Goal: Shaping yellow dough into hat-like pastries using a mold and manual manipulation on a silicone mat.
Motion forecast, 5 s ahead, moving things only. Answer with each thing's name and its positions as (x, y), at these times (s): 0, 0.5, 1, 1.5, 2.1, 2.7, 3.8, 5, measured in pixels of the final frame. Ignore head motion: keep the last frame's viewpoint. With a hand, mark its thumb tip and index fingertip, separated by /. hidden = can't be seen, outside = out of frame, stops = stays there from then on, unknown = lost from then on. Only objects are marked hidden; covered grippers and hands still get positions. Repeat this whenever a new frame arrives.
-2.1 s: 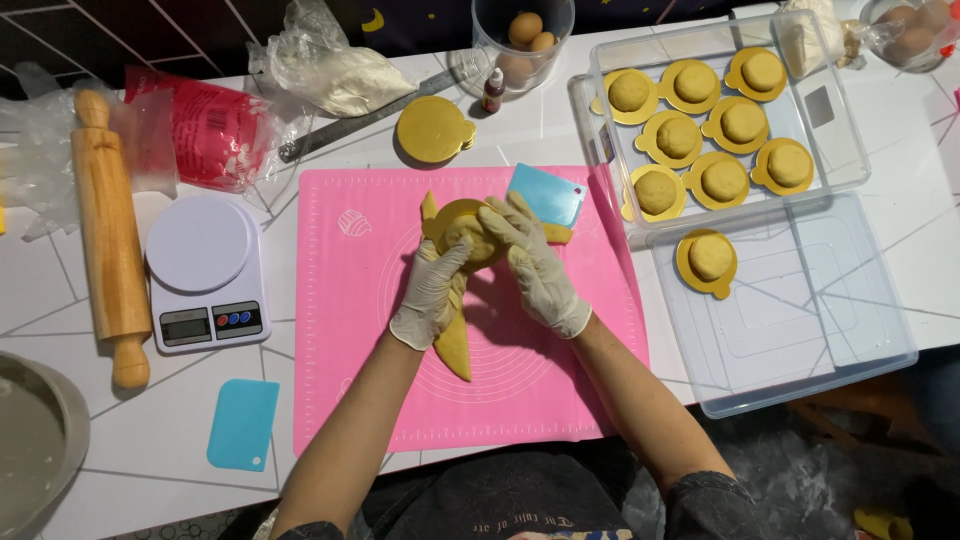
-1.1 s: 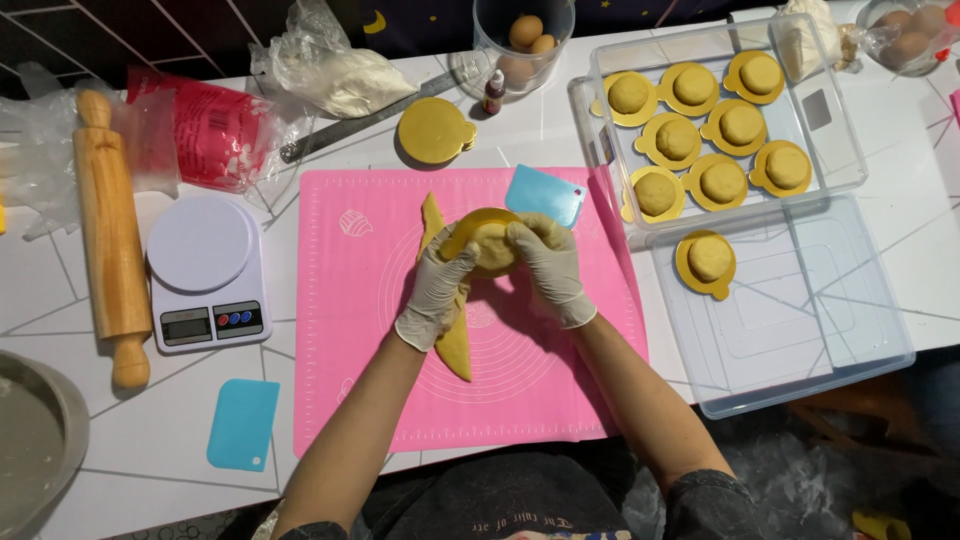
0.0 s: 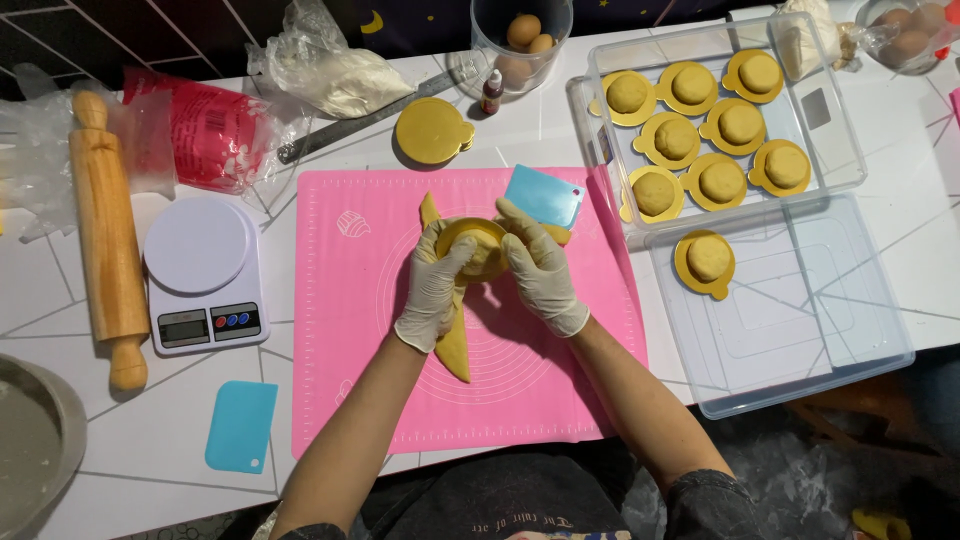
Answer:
yellow dough dome on gold round board: (473, 249) (491, 246) (482, 244) (485, 244) (481, 249) (496, 250) (486, 240) (485, 246)
left hand: (474, 238)/(464, 224) (497, 245)/(483, 226) (481, 234)/(472, 227) (468, 231)/(469, 228) (470, 232)/(460, 238) (506, 253)/(483, 232) (481, 232)/(461, 214) (486, 240)/(470, 228)
right hand: (503, 236)/(506, 198) (497, 230)/(506, 227) (495, 232)/(499, 226) (476, 233)/(487, 217) (479, 241)/(488, 225) (496, 234)/(504, 229) (474, 242)/(487, 219) (486, 235)/(490, 232)

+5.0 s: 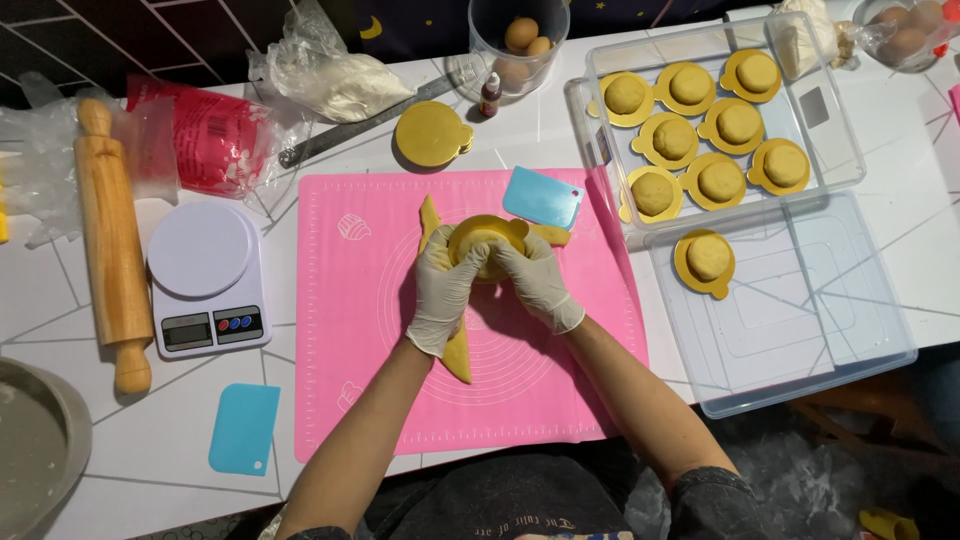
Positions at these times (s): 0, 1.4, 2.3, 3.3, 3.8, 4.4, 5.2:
yellow dough dome on gold round board: (485, 247) (478, 240) (482, 250) (467, 239) (470, 240) (466, 237) (480, 241)
left hand: (486, 242)/(470, 230) (483, 233)/(464, 212) (496, 251)/(479, 221) (489, 238)/(463, 214) (487, 238)/(461, 215) (473, 237)/(441, 212) (470, 232)/(466, 212)
right hand: (485, 236)/(489, 233) (522, 229)/(508, 195) (531, 249)/(482, 224) (514, 259)/(483, 214) (509, 263)/(483, 215) (503, 265)/(484, 213) (512, 251)/(498, 208)

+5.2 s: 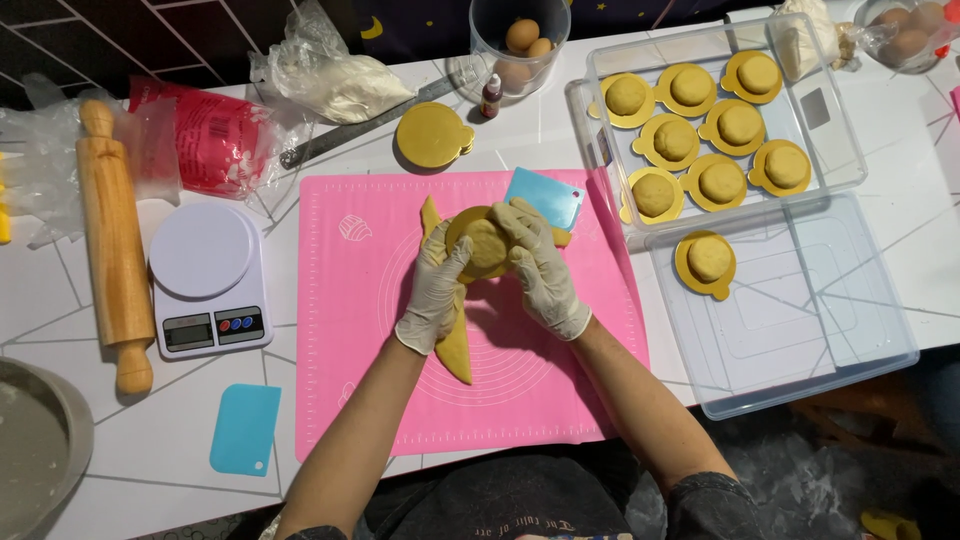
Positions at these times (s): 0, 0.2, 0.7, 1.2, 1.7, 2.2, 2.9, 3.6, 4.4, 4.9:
left hand: (471, 233)/(468, 213) (470, 233)/(464, 211) (475, 237)/(464, 216) (494, 246)/(486, 226) (482, 237)/(465, 218) (443, 222)/(443, 213) (490, 239)/(485, 231) (485, 238)/(474, 214) (497, 247)/(474, 226) (489, 242)/(471, 223)
right hand: (513, 252)/(499, 209) (501, 257)/(490, 213) (518, 226)/(517, 192) (505, 225)/(510, 204) (525, 242)/(497, 208) (506, 244)/(500, 203) (509, 230)/(529, 190) (524, 237)/(496, 216) (495, 241)/(499, 219) (481, 247)/(492, 216)

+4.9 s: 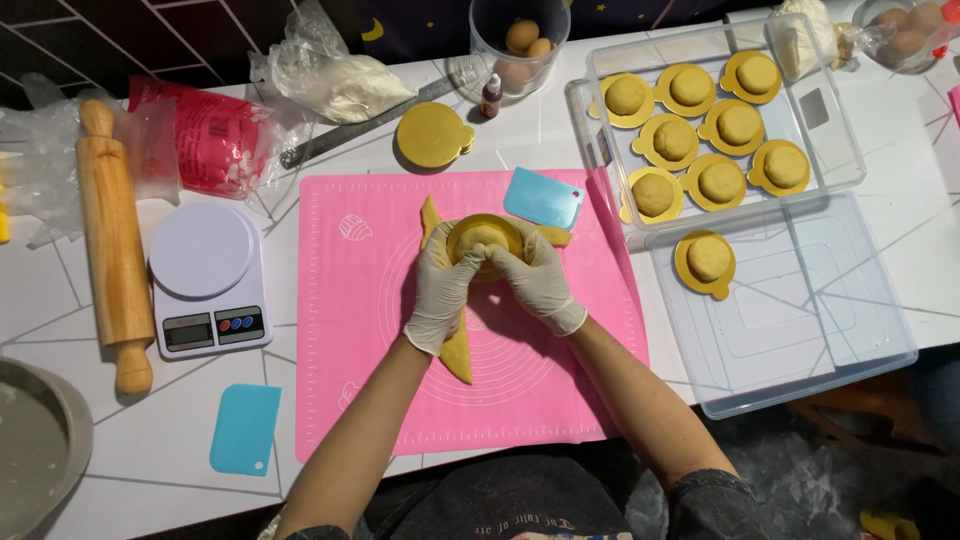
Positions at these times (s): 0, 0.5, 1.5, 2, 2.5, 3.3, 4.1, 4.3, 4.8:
left hand: (489, 242)/(471, 222) (479, 234)/(472, 224) (469, 226)/(465, 212) (486, 239)/(471, 217) (470, 232)/(459, 219) (485, 239)/(464, 214) (496, 240)/(471, 218) (491, 240)/(475, 223) (484, 237)/(473, 220)
right hand: (481, 247)/(492, 216) (483, 246)/(497, 207) (519, 229)/(520, 189) (507, 222)/(520, 194) (478, 240)/(495, 201) (521, 246)/(490, 212) (494, 236)/(522, 190) (498, 233)/(514, 198) (489, 234)/(498, 207)

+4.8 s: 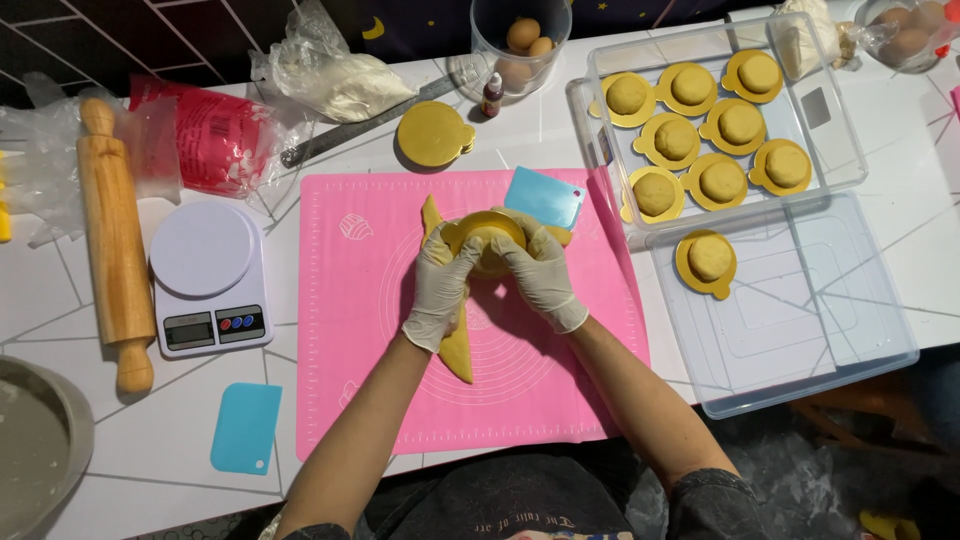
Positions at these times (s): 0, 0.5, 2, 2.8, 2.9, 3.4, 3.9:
left hand: (485, 237)/(473, 220) (488, 237)/(475, 219) (483, 239)/(475, 218) (480, 240)/(470, 222) (478, 240)/(469, 224) (484, 238)/(474, 228) (502, 246)/(483, 225)
right hand: (490, 234)/(499, 207) (528, 232)/(498, 209) (531, 236)/(521, 198) (494, 248)/(517, 194) (486, 250)/(506, 204) (487, 244)/(501, 204) (495, 234)/(502, 212)

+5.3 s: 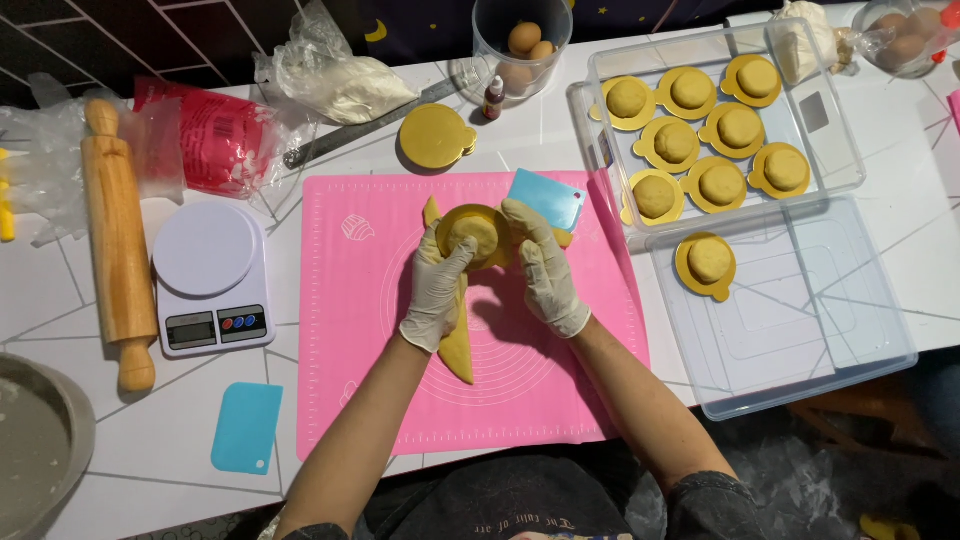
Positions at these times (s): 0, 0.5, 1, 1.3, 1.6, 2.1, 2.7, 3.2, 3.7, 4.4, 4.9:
yellow dough dome on gold round board: (473, 237) (476, 238) (482, 234) (492, 240) (497, 242) (495, 237) (480, 240) (482, 244) (496, 234) (483, 233) (486, 235)
left hand: (480, 232)/(459, 208) (481, 232)/(462, 216) (484, 238)/(461, 215) (484, 237)/(474, 221) (505, 245)/(485, 221) (497, 242)/(477, 218) (478, 230)/(461, 215) (477, 233)/(465, 218) (488, 237)/(481, 224) (480, 225)/(465, 207) (479, 232)/(470, 215)
right hand: (526, 244)/(505, 205) (511, 253)/(492, 213) (491, 243)/(512, 198) (490, 242)/(511, 199) (497, 236)/(511, 209) (497, 228)/(509, 201) (500, 239)/(506, 206) (474, 254)/(483, 222) (501, 227)/(522, 188) (509, 237)/(517, 195) (516, 243)/(498, 205)

